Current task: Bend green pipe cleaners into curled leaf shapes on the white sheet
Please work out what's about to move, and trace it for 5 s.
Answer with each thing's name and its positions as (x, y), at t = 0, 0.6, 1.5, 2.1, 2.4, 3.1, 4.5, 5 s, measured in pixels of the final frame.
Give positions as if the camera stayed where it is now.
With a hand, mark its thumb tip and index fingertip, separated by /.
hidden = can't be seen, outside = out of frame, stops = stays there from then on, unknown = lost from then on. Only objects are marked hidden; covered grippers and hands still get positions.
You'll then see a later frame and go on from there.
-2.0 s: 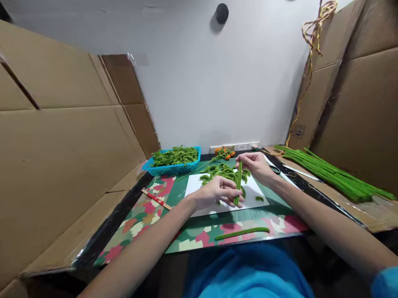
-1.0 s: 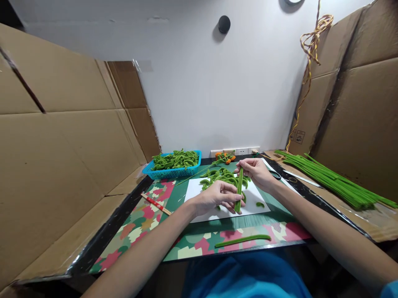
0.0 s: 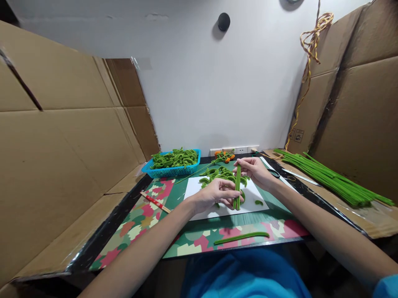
small bunch of green pipe cleaners: (238, 187) (225, 171) (233, 168) (232, 168) (232, 170) (224, 166) stops
left hand: (242, 194)/(241, 197) (225, 169)/(221, 169) (236, 178)/(232, 179) (229, 170)/(226, 172) (232, 175)/(228, 174) (221, 167)/(218, 168) unknown
right hand: (237, 160)/(234, 165) (234, 171)/(234, 168) (233, 169)/(233, 167) (232, 173)/(232, 171) (232, 173)/(231, 173) (237, 159)/(236, 168) (234, 170)/(233, 169) (239, 168)/(233, 168)

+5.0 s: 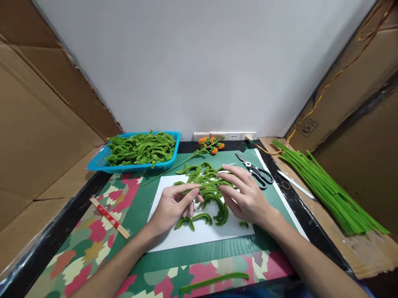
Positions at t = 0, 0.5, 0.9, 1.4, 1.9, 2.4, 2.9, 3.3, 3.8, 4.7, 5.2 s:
small bunch of green pipe cleaners: (204, 188) (211, 192) (208, 205) (208, 201) (208, 206) (208, 205) (208, 202) (209, 201) (209, 197) (213, 201) (212, 197)
left hand: (201, 190)/(203, 188) (201, 190)/(202, 196) (196, 191)/(200, 203) (199, 194)/(198, 200) (205, 209)/(205, 207) (204, 201)/(202, 204) (206, 208)/(203, 204) (208, 207)/(206, 201) (208, 207)/(205, 200) (213, 209)/(206, 205) (207, 202)/(203, 196)
right hand: (226, 192)/(219, 192) (225, 204)/(226, 213) (220, 214)/(225, 224) (216, 210)/(221, 213) (214, 216)/(223, 220) (216, 210)/(212, 210) (213, 205)/(222, 187) (211, 206)/(214, 209) (217, 201)/(212, 200) (218, 204)/(217, 208) (219, 201)/(216, 205)

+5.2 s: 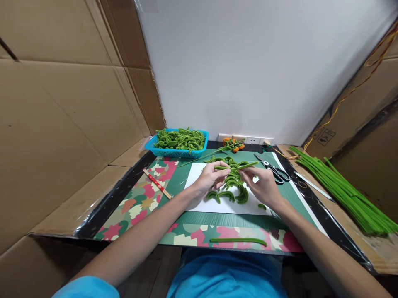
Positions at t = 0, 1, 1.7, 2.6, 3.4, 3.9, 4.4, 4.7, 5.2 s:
left hand: (233, 170)/(228, 170) (237, 172)/(231, 174) (240, 172)/(234, 175) (238, 170)/(232, 173) (237, 175)/(234, 175) (237, 177)/(233, 178) (237, 176)/(237, 178) (237, 177)/(239, 180) (237, 173)/(235, 176)

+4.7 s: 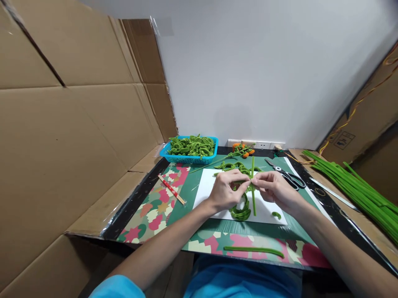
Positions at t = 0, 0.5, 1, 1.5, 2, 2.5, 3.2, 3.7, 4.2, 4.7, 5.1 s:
small bunch of green pipe cleaners: (251, 181) (250, 177) (249, 179) (256, 173) (251, 173) (248, 177) (250, 177) (250, 175) stops
left hand: (251, 182)/(252, 184) (251, 178)/(248, 180) (250, 181)/(252, 184) (255, 181)/(251, 174) (243, 169)/(238, 169) (244, 169)/(237, 164) (253, 182)/(253, 181) (254, 183)/(251, 181) (253, 182)/(251, 184) (250, 175)/(249, 174) (252, 177)/(251, 180)
right hand: (250, 179)/(253, 187) (259, 182)/(250, 180) (248, 175)/(252, 187) (261, 165)/(261, 169) (255, 173)/(255, 177) (248, 181)/(248, 184) (248, 184)/(247, 186) (252, 179)/(251, 182) (253, 178)/(251, 181) (259, 171)/(252, 169) (260, 170)/(258, 170)

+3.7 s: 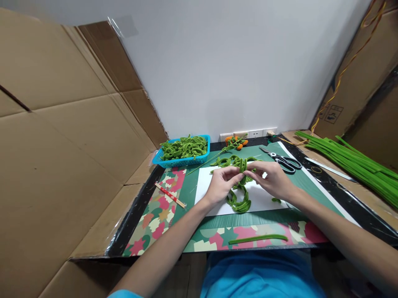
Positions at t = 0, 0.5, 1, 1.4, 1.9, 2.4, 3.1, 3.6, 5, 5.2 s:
left hand: (247, 176)/(245, 174) (246, 175)/(245, 177) (242, 169)/(243, 168) (244, 170)/(245, 173) (241, 168)/(238, 168) (241, 168)/(239, 170) (240, 167)/(239, 169) (242, 169)/(240, 172) (242, 168)/(238, 169) (245, 172)/(241, 172)
right hand: (245, 172)/(246, 175) (245, 171)/(245, 174) (250, 163)/(244, 162) (251, 162)/(250, 162) (242, 173)/(242, 173) (242, 170)/(242, 171) (243, 169)/(241, 169) (242, 171)/(239, 171) (243, 172)/(244, 173) (244, 173)/(244, 173)

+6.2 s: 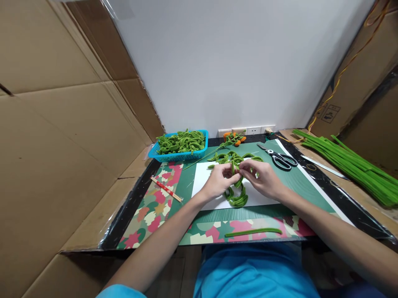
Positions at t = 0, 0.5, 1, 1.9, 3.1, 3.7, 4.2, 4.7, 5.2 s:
left hand: (244, 175)/(241, 178) (245, 171)/(241, 170) (250, 174)/(245, 177) (246, 173)/(244, 176) (240, 168)/(239, 175) (242, 169)/(241, 170) (244, 171)/(244, 170) (240, 166)/(237, 170) (240, 167)/(235, 172)
right hand: (240, 170)/(239, 172) (248, 163)/(239, 162) (249, 167)/(238, 161) (248, 171)/(243, 175) (245, 169)/(245, 170) (241, 170)/(242, 169) (240, 166)/(247, 181) (239, 166)/(242, 177) (241, 171)/(235, 164)

